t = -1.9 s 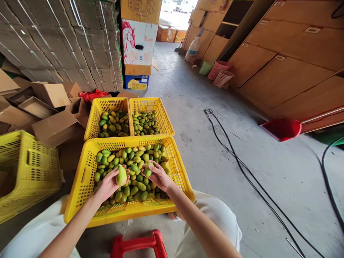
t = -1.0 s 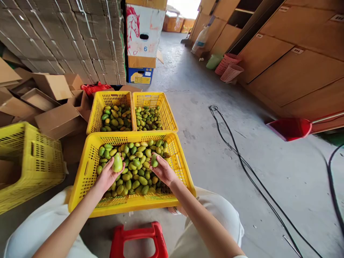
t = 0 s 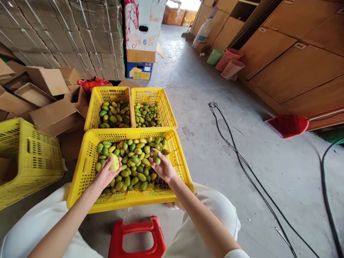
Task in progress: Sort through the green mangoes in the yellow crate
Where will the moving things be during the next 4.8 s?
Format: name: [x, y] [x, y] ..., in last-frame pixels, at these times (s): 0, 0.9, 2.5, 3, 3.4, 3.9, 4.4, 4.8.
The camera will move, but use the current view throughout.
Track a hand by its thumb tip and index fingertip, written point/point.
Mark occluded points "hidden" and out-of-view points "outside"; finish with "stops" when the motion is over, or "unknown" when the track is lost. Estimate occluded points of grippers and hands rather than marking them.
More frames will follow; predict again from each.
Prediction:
large pale yellow-green mango: [114, 163] [114, 165] [120, 163] [112, 168] [118, 160] [110, 163] [121, 162] [116, 161]
small green mango: [156, 158] [154, 162] [148, 161] [153, 161] [152, 157] [154, 161] [150, 157] [153, 156]
left hand: [117, 157]/[116, 157] [119, 160]/[117, 158] [119, 160]/[121, 157] [114, 158]/[116, 158] [117, 157]/[120, 153] [110, 154]/[110, 155] [121, 160]/[122, 154] [116, 154]/[122, 153]
right hand: [157, 153]/[155, 150] [151, 158]/[153, 155] [149, 160]/[148, 155] [154, 154]/[150, 153] [156, 156]/[151, 147] [154, 155]/[153, 154] [153, 156]/[151, 147] [153, 153]/[151, 154]

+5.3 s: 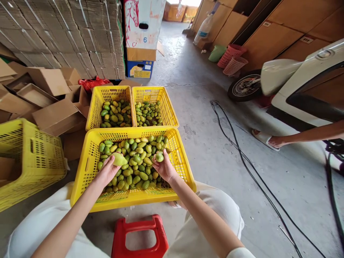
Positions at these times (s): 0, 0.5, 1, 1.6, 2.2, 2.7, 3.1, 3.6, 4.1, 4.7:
large pale yellow-green mango: [119, 159] [115, 161] [119, 161] [115, 160] [117, 157] [115, 160] [122, 160] [113, 162] [117, 157] [115, 159]
small green mango: [159, 157] [156, 159] [153, 158] [153, 156] [155, 157] [157, 155] [155, 158] [156, 158] [152, 158] [155, 157]
right hand: [162, 147]/[158, 155] [157, 151]/[155, 152] [156, 156]/[153, 149] [156, 154]/[155, 153] [155, 152]/[152, 153] [159, 148]/[156, 154] [157, 150]/[154, 150] [158, 149]/[154, 155] [153, 154]/[152, 154] [155, 153]/[154, 153]

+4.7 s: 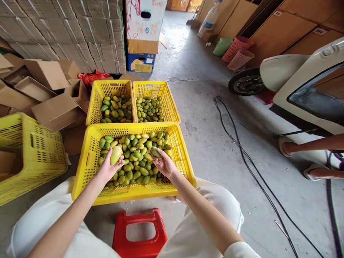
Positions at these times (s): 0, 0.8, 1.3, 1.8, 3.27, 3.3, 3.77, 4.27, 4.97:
large pale yellow-green mango: [116, 155] [113, 152] [109, 155] [121, 156] [120, 163] [120, 162] [127, 156] [126, 156] [124, 156]
left hand: [113, 146]/[120, 147] [110, 149]/[113, 149] [104, 145]/[111, 148] [121, 151]/[124, 152] [124, 155]/[126, 154] [124, 155]/[126, 154] [127, 158]/[127, 154] unknown

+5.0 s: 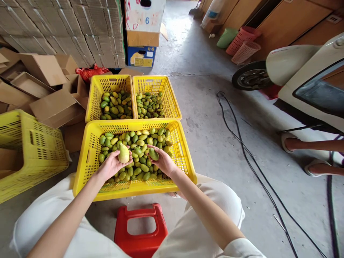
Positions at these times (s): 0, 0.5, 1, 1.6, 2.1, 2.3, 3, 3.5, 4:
large pale yellow-green mango: [124, 153] [116, 156] [119, 158] [119, 157] [112, 154] [110, 156] [115, 154] [114, 158] [115, 159]
small green mango: [153, 154] [148, 160] [150, 156] [158, 161] [159, 158] [159, 156] [155, 150] [161, 152] hidden
left hand: [122, 151]/[126, 148] [123, 152]/[122, 151] [125, 155]/[122, 153] [122, 151]/[123, 149] [118, 150]/[115, 146] [115, 147]/[115, 149] [119, 149]/[118, 148] [119, 149]/[117, 152] [118, 150]/[117, 152]
right hand: [154, 148]/[149, 147] [147, 154]/[145, 157] [151, 153]/[153, 151] [153, 147]/[154, 154] [155, 148]/[158, 150] [157, 144]/[154, 150] [156, 146]/[153, 147] [162, 148]/[159, 145] [154, 164]/[152, 165]

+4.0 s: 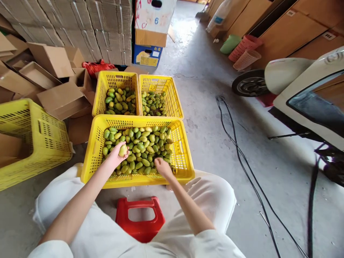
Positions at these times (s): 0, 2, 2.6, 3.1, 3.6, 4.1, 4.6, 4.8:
right hand: [157, 158]/[155, 159] [155, 167]/[154, 171] [145, 146]/[144, 141] [142, 151]/[141, 146] [148, 148]/[149, 146] [159, 142]/[156, 139] [162, 142]/[163, 144] [159, 142]/[160, 144]

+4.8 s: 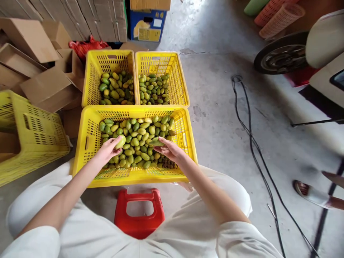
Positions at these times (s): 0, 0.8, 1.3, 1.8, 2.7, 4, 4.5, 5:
yellowish mango: [120, 142] [123, 142] [121, 142] [115, 142] [114, 138] [113, 132] [109, 134] [116, 133]
dark green mango: [156, 144] [155, 142] [157, 146] [154, 144] [161, 142] [162, 135] [168, 139] [169, 137]
left hand: [123, 136]/[120, 141] [123, 137]/[123, 139] [122, 138]/[123, 139] [116, 135]/[116, 137] [114, 136]/[114, 136] [113, 127]/[113, 129] [107, 125]/[111, 128] [114, 128]/[117, 126]
right hand: [157, 137]/[158, 138] [159, 139]/[157, 138] [155, 138]/[156, 142] [153, 140]/[155, 140] [157, 139]/[162, 138] [161, 133]/[163, 129] [166, 130]/[167, 131] [169, 124]/[164, 131]

